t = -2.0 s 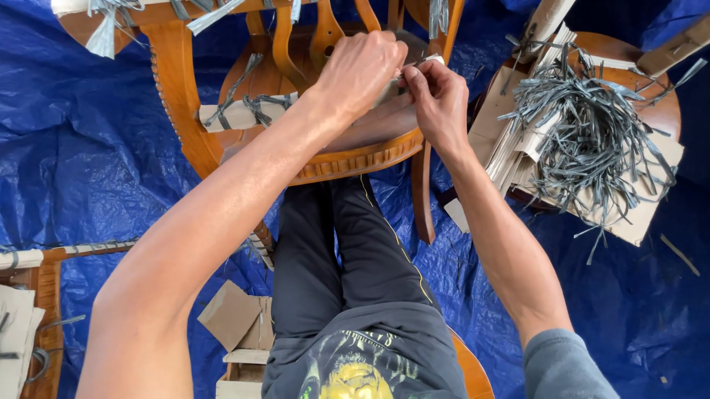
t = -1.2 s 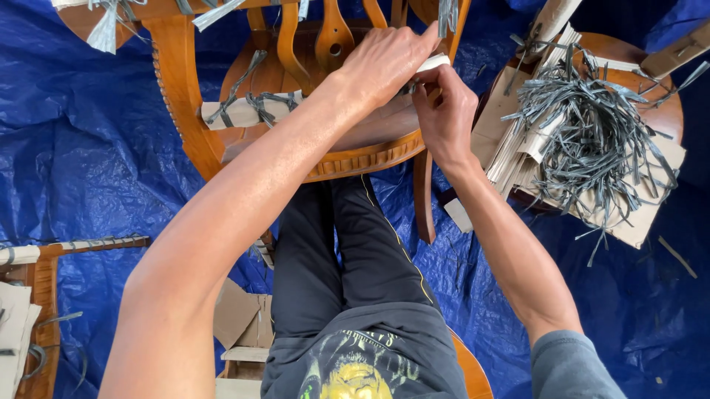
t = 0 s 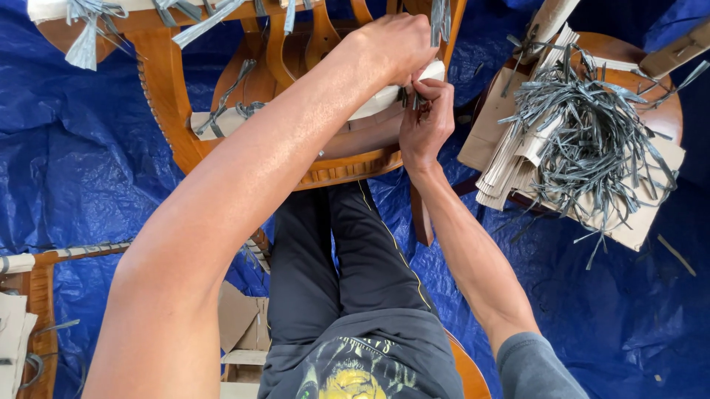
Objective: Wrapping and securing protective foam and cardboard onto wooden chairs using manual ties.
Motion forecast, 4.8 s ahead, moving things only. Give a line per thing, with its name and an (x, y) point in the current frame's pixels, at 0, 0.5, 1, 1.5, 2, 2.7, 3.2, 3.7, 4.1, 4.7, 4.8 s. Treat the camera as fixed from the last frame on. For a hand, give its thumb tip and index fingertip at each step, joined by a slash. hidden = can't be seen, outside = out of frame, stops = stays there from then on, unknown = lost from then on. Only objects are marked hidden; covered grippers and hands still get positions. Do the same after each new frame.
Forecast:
bunch of grey plastic ties: hidden hidden hidden (594, 98) (593, 97) (623, 133) (448, 246) (390, 245) (367, 209) (464, 186) (512, 160)
grey plastic tie: (407, 98) (402, 96) (410, 83) stops
grey plastic tie: hidden hidden hidden hidden hidden hidden hidden hidden hidden (348, 171) (310, 144)
left hand: (403, 74)/(408, 69) (397, 88)/(409, 64) (412, 106)/(434, 87) (351, 248)/(355, 236) (361, 247)/(364, 235) (396, 239)/(395, 225) (386, 294)/(363, 257) (348, 279)/(329, 254) (326, 231)/(316, 220) (238, 178)/(235, 182) (214, 175)/(216, 179)
right hand: (410, 87)/(419, 88) (404, 98)/(412, 98) (453, 164)/(457, 160) (616, 166)/(625, 163) (601, 115)/(623, 91) (633, 150)/(650, 134) (451, 258)/(454, 249) (398, 249)/(402, 241) (382, 217)/(387, 210) (485, 180)/(480, 180) (543, 162)/(534, 169)

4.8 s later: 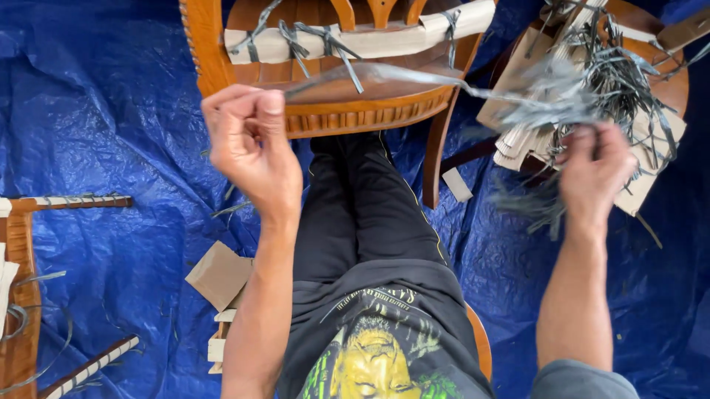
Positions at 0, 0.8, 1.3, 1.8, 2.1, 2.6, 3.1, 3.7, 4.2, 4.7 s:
grey plastic tie: (383, 72) (433, 133) (486, 76) (451, 102) (450, 95) (448, 94) (439, 89) (483, 52) (520, 36) (534, 27)
left hand: (278, 95)/(275, 103) (428, 118)/(416, 117) (469, 22)/(491, 3) (460, 19)/(472, 9) (472, 3)/outside outside unknown
right hand: (583, 127)/(571, 134) (445, 144)/(426, 148) (501, 63)/(487, 69) (454, 39)/(445, 43) (453, 40)/(446, 37) (448, 43)/(446, 43) (442, 43)/(439, 42) (484, 65)/(481, 59) (490, 49)/(487, 36) (491, 38)/(491, 39)

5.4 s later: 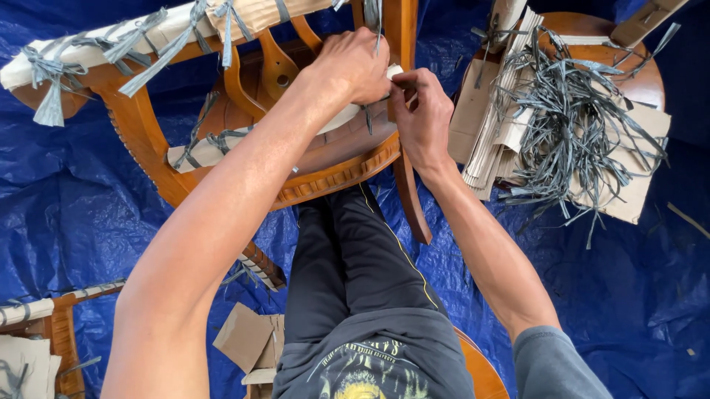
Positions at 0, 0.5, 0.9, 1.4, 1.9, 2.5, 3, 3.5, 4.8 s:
grey plastic tie: (404, 89) (401, 89) (382, 95) (421, 60) (413, 68) (402, 66) (386, 85) (390, 89) (407, 105)
left hand: (376, 76)/(368, 73) (381, 50)/(368, 34) (363, 38)/(361, 18) (411, 66)/(403, 59) (370, 72)/(375, 63) (377, 72)/(376, 67) (373, 71)/(370, 55) (372, 80)/(373, 69) (385, 223)/(383, 207)
right hand: (392, 85)/(396, 77) (386, 81)/(392, 78) (387, 101)/(388, 102) (386, 76)/(385, 80) (392, 70)/(396, 79) (389, 78)/(391, 79) (393, 85)/(399, 96) (392, 75)/(394, 86) (458, 215)/(454, 213)

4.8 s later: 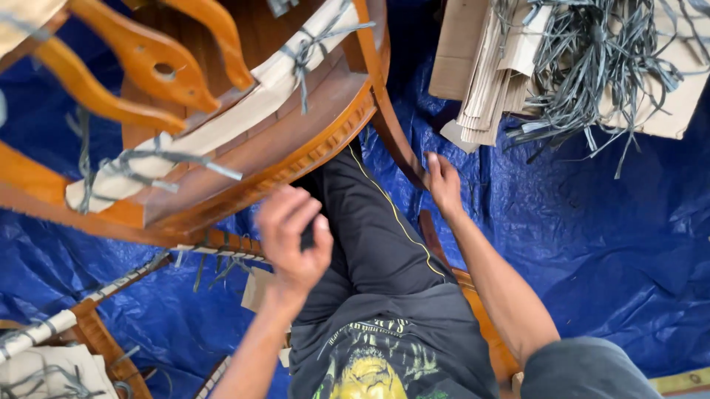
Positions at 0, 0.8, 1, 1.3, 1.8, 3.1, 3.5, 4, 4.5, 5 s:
grey plastic tie: hidden hidden hidden hidden hidden (281, 189) (322, 115) (312, 50) (274, 25) (304, 22)
left hand: (324, 214)/(315, 198) (376, 230)/(372, 202) (371, 238)/(372, 218) (372, 234)/(373, 217) (368, 204)/(363, 175) (281, 258)/(286, 258) (226, 121)/(203, 88) (263, 54)/(252, 43) (242, 6)/outside outside
right hand: (431, 156)/(427, 152) (386, 145)/(391, 150) (386, 151)/(391, 155) (388, 143)/(392, 145) (380, 133)/(380, 124) (294, 202)/(286, 201) (334, 147)/(326, 143) (292, 60)/(283, 66) (258, 14)/(253, 30) (269, 8)/(265, 17)

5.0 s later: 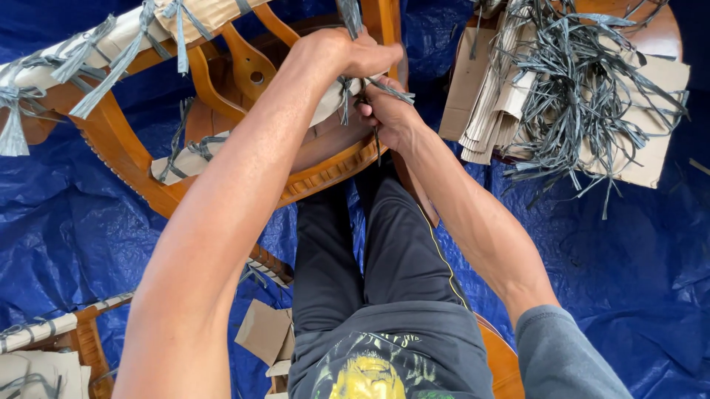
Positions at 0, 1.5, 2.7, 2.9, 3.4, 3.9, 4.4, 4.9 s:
grey plastic tie: (386, 91) (396, 58) (378, 54) (370, 55) (376, 58) (383, 86) (388, 52) (383, 52)
left hand: (395, 59)/(362, 47) (364, 86)/(375, 54) (354, 21)/(370, 12) (354, 29)/(369, 32) (355, 42)/(356, 37) (351, 34)/outside (340, 49)/(340, 38) (381, 13)/(378, 7)
right hand: (362, 79)/(359, 85) (412, 83)/(402, 56) (379, 41)/(380, 52) (374, 48)/(377, 41) (374, 51)/(376, 41) (381, 85)/(386, 85) (381, 40)/(386, 45) (372, 49)/(371, 54)

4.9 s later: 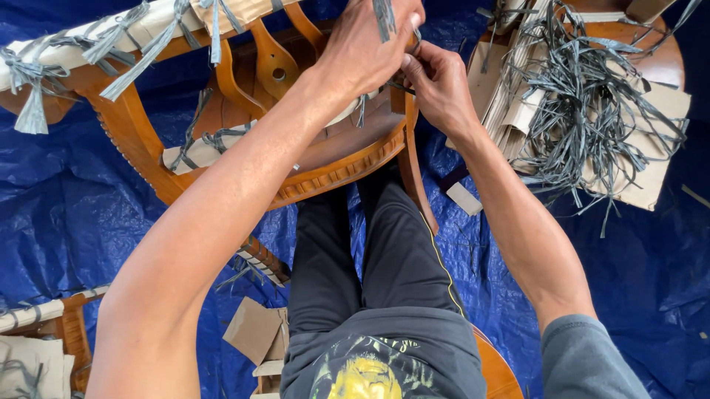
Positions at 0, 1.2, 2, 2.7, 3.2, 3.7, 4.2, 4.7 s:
grey plastic tie: (408, 61) (396, 75) (409, 104) stops
folded cardboard strip: (524, 109) (524, 109) (524, 109) (524, 109) (524, 109) (524, 109) (524, 109) (564, 99)
left hand: (412, 24)/(410, 17) (382, 51)/(386, 48) (388, 158)/(395, 137) (355, 267)/(357, 258) (350, 271)/(351, 263) (342, 290)/(343, 283) (378, 288)/(381, 279) (373, 282)/(375, 274)
right hand: (399, 57)/(396, 62) (396, 61)/(405, 58) (405, 193)/(404, 190) (370, 246)/(367, 243) (371, 247)/(369, 245) (367, 248)/(365, 246) (422, 221)/(421, 218) (562, 143)/(574, 137)

